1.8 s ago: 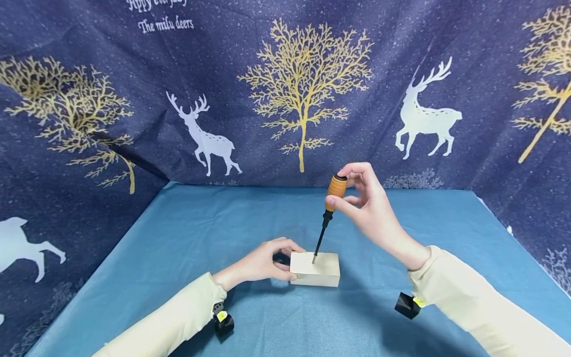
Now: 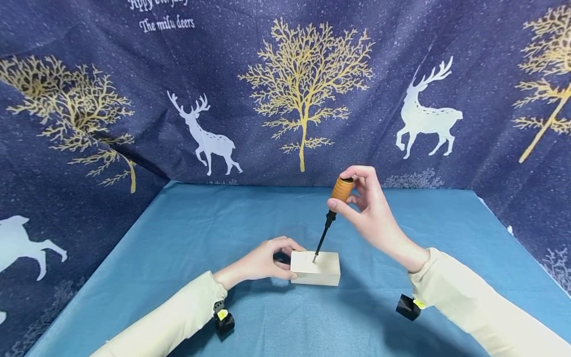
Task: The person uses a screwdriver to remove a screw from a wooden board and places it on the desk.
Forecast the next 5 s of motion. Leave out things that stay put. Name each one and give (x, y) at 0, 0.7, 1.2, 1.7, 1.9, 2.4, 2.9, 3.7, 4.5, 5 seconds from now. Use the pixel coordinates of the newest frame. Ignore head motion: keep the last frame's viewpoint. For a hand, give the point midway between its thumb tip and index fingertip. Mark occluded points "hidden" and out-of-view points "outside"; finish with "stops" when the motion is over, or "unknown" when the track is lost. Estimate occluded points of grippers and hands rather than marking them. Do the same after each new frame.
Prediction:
orange-handled screwdriver: (331, 215) (330, 213) (328, 211) (328, 212) (329, 214) (333, 212) (335, 211) (338, 209) (367, 212) (374, 214)
right hand: (337, 188) (337, 187) (336, 186) (335, 186) (335, 187) (339, 185) (341, 185) (347, 181) (372, 190) (385, 202)

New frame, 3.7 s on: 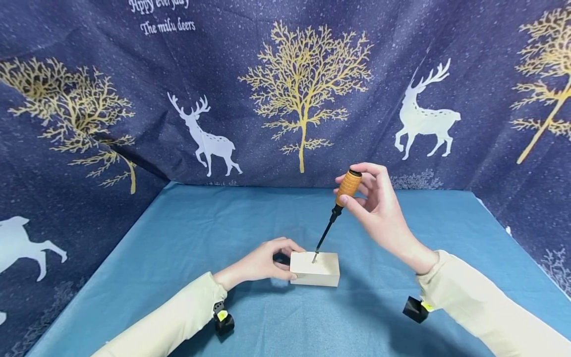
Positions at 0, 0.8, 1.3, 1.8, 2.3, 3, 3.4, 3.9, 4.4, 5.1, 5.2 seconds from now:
orange-handled screwdriver: (337, 209) (366, 213) (373, 214) (381, 224) (388, 236) (389, 251) (387, 256) (383, 259) (381, 263) stops
left hand: (300, 267) (300, 267) (300, 267) (300, 267) (300, 267) (303, 259) (310, 254) (317, 256) stops
right hand: (346, 181) (371, 191) (384, 202) (393, 219) (405, 241) (397, 262) (394, 270) (390, 276) (388, 280) stops

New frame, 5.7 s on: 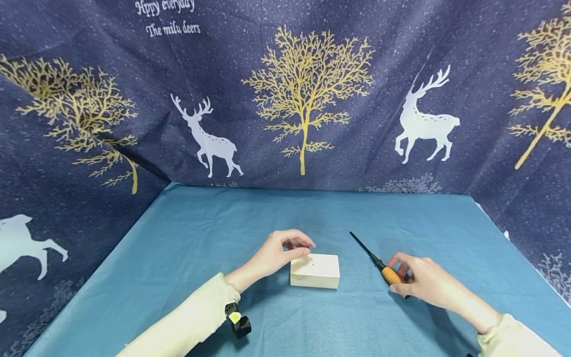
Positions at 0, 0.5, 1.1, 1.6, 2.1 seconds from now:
small metal screw: (310, 249) (287, 244) (267, 250) (261, 254) (258, 256)
left hand: (311, 250) (288, 246) (267, 252) (260, 255) (257, 258)
right hand: (387, 282) (385, 277) (385, 274) (385, 274) (389, 270)

